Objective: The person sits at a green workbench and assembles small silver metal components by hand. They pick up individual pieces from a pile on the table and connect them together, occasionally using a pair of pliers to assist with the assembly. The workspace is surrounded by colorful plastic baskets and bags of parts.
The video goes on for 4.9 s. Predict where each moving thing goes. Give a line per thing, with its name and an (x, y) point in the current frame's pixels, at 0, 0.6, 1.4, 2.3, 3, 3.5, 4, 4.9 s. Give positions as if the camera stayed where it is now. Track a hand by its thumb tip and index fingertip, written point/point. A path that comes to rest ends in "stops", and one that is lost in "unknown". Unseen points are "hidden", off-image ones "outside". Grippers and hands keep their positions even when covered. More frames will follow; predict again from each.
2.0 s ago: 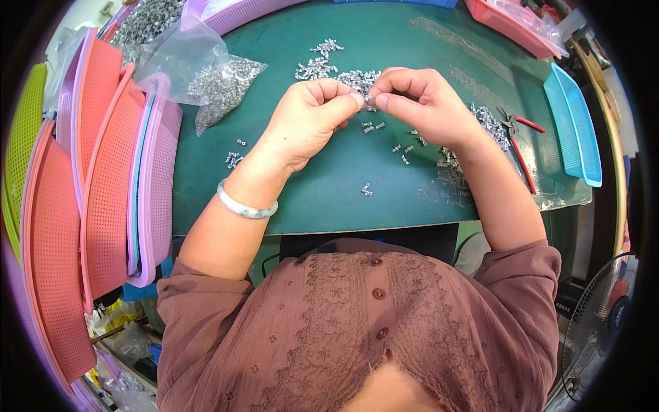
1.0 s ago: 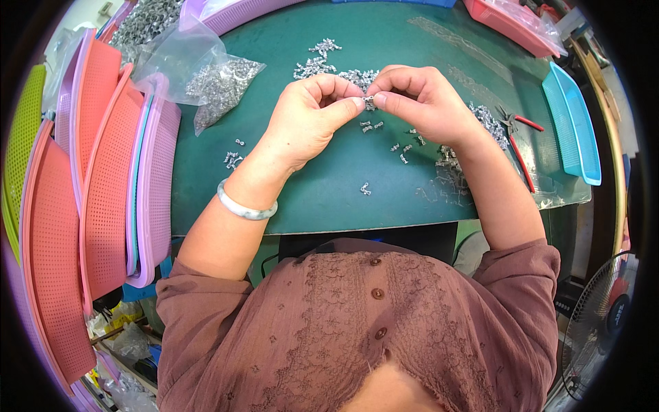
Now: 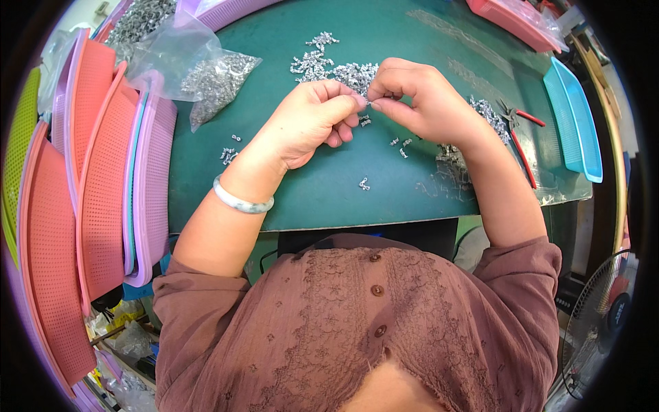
bunch of small silver metal parts: hidden hidden hidden hidden hidden (330, 90) (323, 112) hidden
small silver metal piece: (366, 123) (366, 123) (364, 123) (366, 100) (364, 100) hidden hidden hidden
small silver metal piece: (364, 117) (364, 117) (364, 117) hidden hidden (355, 117) (352, 116) (359, 94)
left hand: (359, 100)/(361, 106) (364, 102)/(363, 99) (333, 93)/(344, 79) (365, 104)/(363, 108) (363, 106)/(362, 103) (328, 93)/(342, 79) (342, 84)/(346, 86) (354, 93)/(354, 100)
right hand: (382, 103)/(380, 98) (379, 100)/(374, 94) (381, 121)/(380, 117) (378, 99)/(373, 95) (376, 102)/(375, 98) (370, 116)/(367, 112) (365, 118)/(368, 115) (373, 95)/(370, 88)

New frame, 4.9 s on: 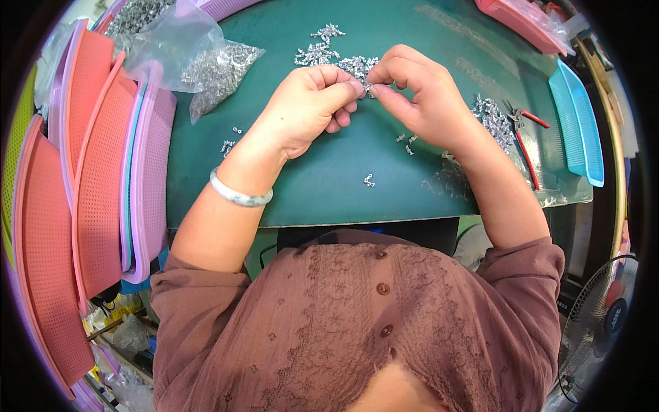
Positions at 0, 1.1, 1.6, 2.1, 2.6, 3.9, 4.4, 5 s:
left hand: (362, 87)/(362, 94) (364, 88)/(364, 93) (361, 91)/(360, 96) (362, 92)/(361, 95) (363, 85)/(366, 93) (362, 87)/(369, 90) (350, 82)/(356, 81) (353, 84)/(360, 84)
right hand: (381, 90)/(379, 83) (393, 97)/(388, 90) (383, 95)/(382, 89) (382, 92)/(381, 89) (383, 85)/(378, 83) (383, 89)/(379, 85) (395, 91)/(392, 84) (385, 95)/(385, 92)

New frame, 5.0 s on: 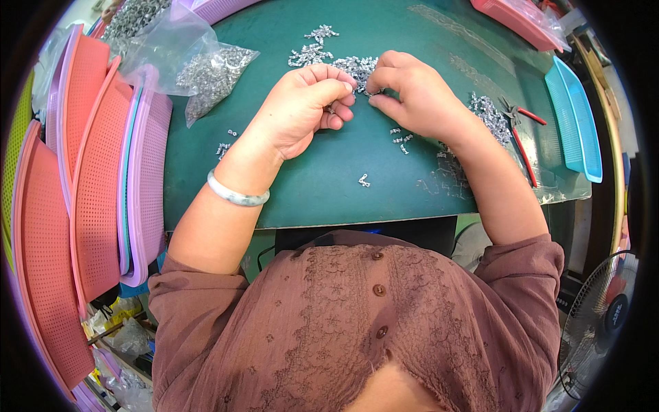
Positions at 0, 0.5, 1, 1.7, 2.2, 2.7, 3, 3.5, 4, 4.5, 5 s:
bunch of small silver metal parts: (329, 108) hidden hidden (323, 102) (322, 91) (325, 93) (321, 96) (320, 96) hidden hidden hidden
small silver metal piece: hidden hidden hidden hidden hidden hidden (347, 101) (349, 101) (362, 84) (364, 88) hidden
left hand: (347, 85)/(354, 85) (357, 91)/(360, 98) (359, 90)/(360, 93) (343, 74)/(346, 76) (330, 69)/(337, 68) (337, 69)/(341, 71) (335, 68)/(337, 70) (336, 68)/(337, 71) (357, 86)/(360, 91) (360, 91)/(362, 90) (352, 83)/(354, 83)
right hand: (379, 95)/(379, 92) (377, 93)/(374, 89) (373, 92)/(369, 86) (374, 89)/(369, 81) (384, 95)/(376, 97) (367, 97)/(368, 95) (394, 126)/(393, 120) (362, 97)/(363, 95) (378, 84)/(375, 78) (376, 88)/(375, 84) (385, 82)/(380, 76)

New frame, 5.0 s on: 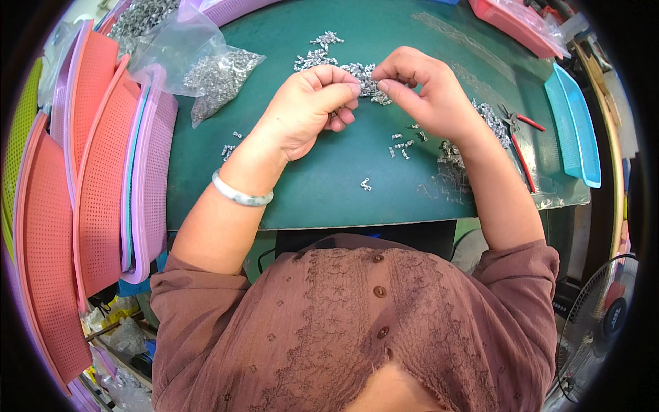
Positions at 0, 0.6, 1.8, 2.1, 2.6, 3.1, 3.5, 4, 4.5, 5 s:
left hand: (355, 89)/(357, 89) (349, 84)/(356, 87) (366, 100)/(366, 101) (368, 102)/(367, 99) (369, 104)/(368, 100) (342, 77)/(351, 83) (340, 73)/(357, 84) (364, 92)/(363, 99) (369, 91)/(368, 96) (365, 92)/(367, 95)
right hand: (388, 89)/(383, 82) (399, 99)/(395, 96) (382, 100)/(379, 98) (381, 103)/(380, 99) (382, 103)/(381, 99) (388, 98)/(388, 93) (391, 96)/(394, 96) (382, 98)/(383, 90) (381, 99)/(381, 94) (383, 97)/(382, 89)

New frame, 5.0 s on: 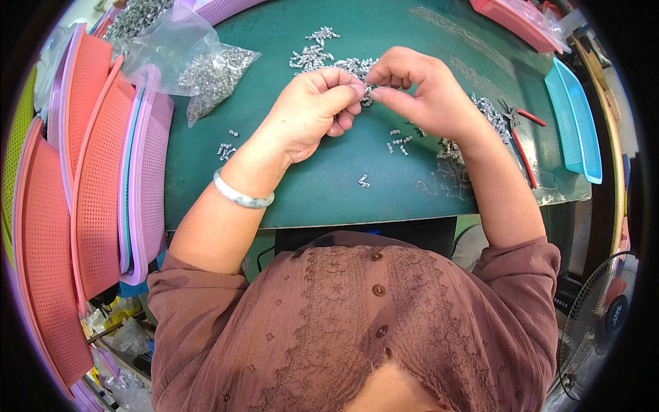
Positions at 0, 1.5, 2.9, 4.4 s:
left hand: (362, 88)/(364, 91) (348, 83)/(355, 90) (360, 89)/(360, 89) (361, 93)/(362, 95)

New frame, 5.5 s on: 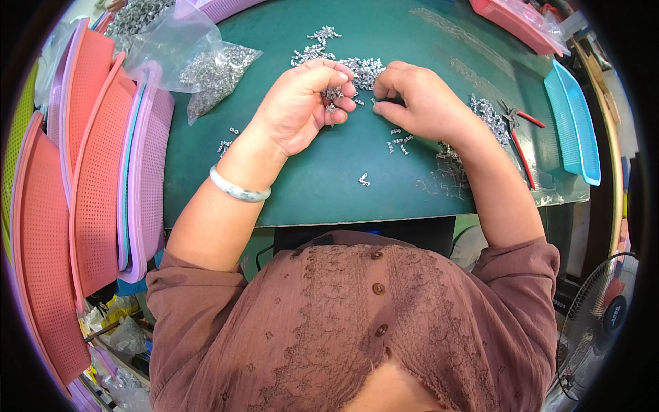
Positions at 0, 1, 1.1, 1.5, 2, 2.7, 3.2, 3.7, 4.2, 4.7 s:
small silver metal piece: (359, 102) (359, 102) (359, 102) (359, 102) (361, 97) (364, 87) hidden hidden hidden hidden
left hand: (340, 75)/(348, 76) (362, 89)/(364, 95) (364, 91)/(364, 93) (352, 86)/(358, 85) (341, 75)/(344, 78) (361, 89)/(362, 92) (344, 78)/(349, 78) (342, 84)/(353, 80) (348, 81)/(358, 83) (353, 85)/(359, 87)
right hand: (387, 102)/(388, 99) (379, 97)/(376, 90) (379, 96)/(378, 90) (377, 96)/(376, 89) (373, 98)/(374, 96) (376, 88)/(374, 81) (393, 83)/(381, 81) (399, 88)/(392, 87) (388, 91)/(389, 91) (386, 91)/(387, 90)

